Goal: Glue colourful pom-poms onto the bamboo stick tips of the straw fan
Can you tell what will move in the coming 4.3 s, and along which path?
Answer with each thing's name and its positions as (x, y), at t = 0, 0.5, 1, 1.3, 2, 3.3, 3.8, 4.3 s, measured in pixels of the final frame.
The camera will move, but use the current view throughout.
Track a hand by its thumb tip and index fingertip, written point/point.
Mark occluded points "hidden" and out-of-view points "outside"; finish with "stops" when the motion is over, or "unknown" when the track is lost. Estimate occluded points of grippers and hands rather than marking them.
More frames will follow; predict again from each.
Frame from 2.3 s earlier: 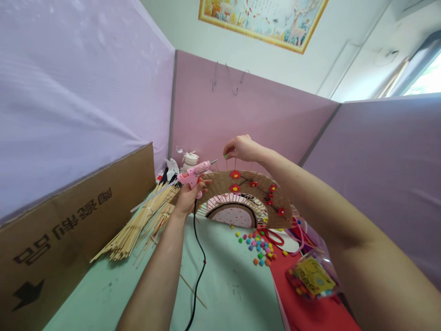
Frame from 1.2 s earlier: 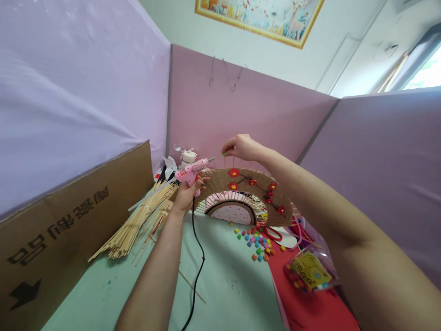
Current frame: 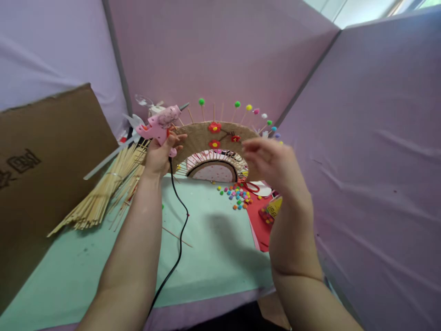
straw fan with bamboo sticks: (215, 149) (215, 150) (214, 148) (213, 147) (207, 149) stops
light blue pom-pom: hidden hidden hidden (218, 210) (207, 120) (194, 108) stops
right hand: (246, 152)/(240, 147) (243, 191)/(240, 193) (239, 190)/(234, 188) (223, 212)/(214, 212) (205, 123)/(211, 119) (193, 112)/(200, 103) stops

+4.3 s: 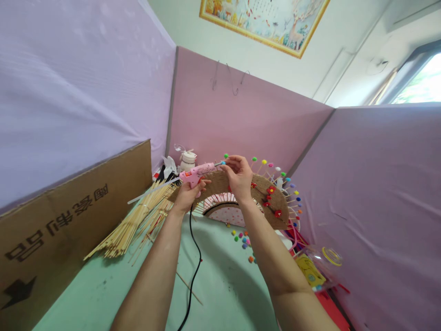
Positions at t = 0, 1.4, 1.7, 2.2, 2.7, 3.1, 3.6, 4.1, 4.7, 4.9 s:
light blue pom-pom: (223, 163) (245, 155) stops
right hand: (222, 164)/(230, 159) (247, 156)/(237, 150) (246, 156)/(236, 150) (244, 158)/(236, 156) (244, 156)/(237, 152) (244, 157)/(237, 155) (249, 157)/(241, 151) (268, 219)/(264, 222) (267, 251)/(267, 257) (265, 251)/(262, 254)

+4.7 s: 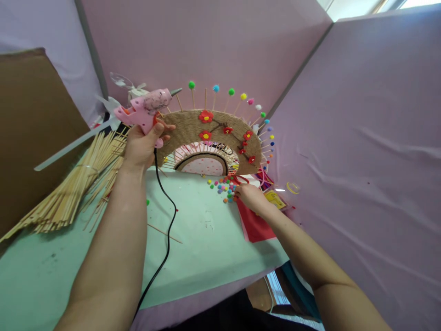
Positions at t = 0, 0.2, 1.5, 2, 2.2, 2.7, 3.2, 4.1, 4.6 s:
straw fan with bamboo sticks: (205, 141) (204, 138) (198, 138) stops
white pom-pom: hidden hidden (190, 87) (187, 91) (183, 92) stops
right hand: (238, 192)/(238, 197) (236, 193)/(233, 195) (190, 85)/(193, 82) (184, 93)/(190, 88) (180, 93)/(187, 91) stops

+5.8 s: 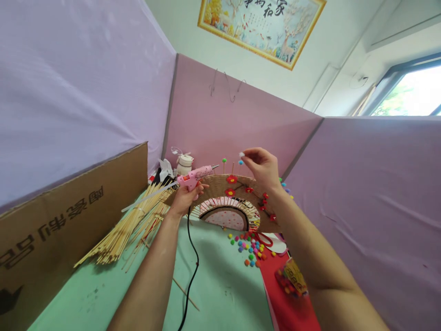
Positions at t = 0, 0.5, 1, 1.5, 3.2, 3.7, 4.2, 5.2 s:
white pom-pom: (242, 154) (233, 161) stops
right hand: (240, 157)/(241, 156) (238, 161)/(233, 162) (236, 162)/(231, 164) (232, 162)/(229, 165) (151, 191)/(149, 191) (151, 183)/(153, 191) (217, 192)/(213, 187) (251, 176)/(254, 174)

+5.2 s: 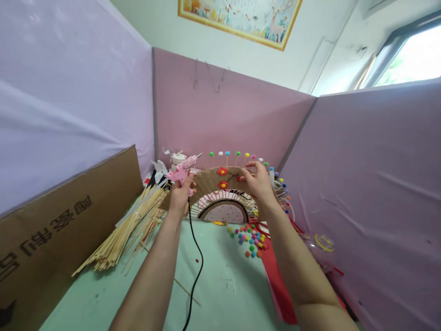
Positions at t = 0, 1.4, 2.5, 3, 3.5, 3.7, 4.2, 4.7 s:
pink hot glue gun: (182, 170) (144, 201) (128, 207) (109, 219) (123, 212) (124, 205) (142, 181) (172, 163)
straw fan with bamboo sticks: (223, 190) (224, 193) (224, 190) (238, 164) (261, 172) (244, 162) (218, 172) (211, 175)
left hand: (194, 173)/(192, 175) (157, 199)/(160, 202) (145, 204)/(149, 207) (132, 214)/(137, 219) (141, 210)/(144, 214) (143, 204)/(147, 209) (159, 182)/(161, 188) (186, 164)/(188, 167)
right hand: (243, 168)/(245, 166) (244, 161)/(246, 159) (243, 160)/(238, 161) (270, 116)/(268, 120) (253, 115)/(255, 120) (244, 119)/(244, 125) (224, 141)/(224, 145) (219, 156)/(218, 160)

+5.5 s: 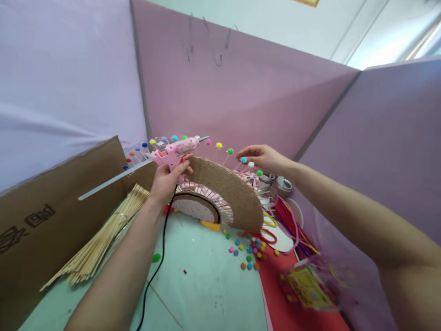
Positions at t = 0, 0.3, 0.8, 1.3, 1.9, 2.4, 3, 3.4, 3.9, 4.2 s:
pink hot glue gun: (175, 153) (174, 151) (179, 151) (186, 158) (175, 161) (171, 163) (168, 163) (165, 169) stops
straw fan with bamboo sticks: (203, 184) (199, 187) (200, 186) (204, 196) (197, 193) (196, 191) (190, 191) stops
orange pom-pom: hidden hidden hidden hidden hidden hidden (241, 242) (217, 177) stops
left hand: (188, 161)/(189, 156) (188, 159)/(190, 155) (195, 159)/(190, 155) (201, 172)/(195, 172) (189, 172)/(185, 171) (187, 173)/(181, 170) (182, 171)/(178, 175) (178, 179)/(179, 175) stops
right hand: (240, 160)/(238, 157) (283, 176)/(281, 172) (251, 240)/(248, 240) (243, 233)/(240, 234) (257, 241)/(254, 240) (256, 255)/(251, 251) (239, 243)/(238, 243) (213, 182)/(218, 176) (214, 179)/(219, 173) (214, 176)/(219, 173)

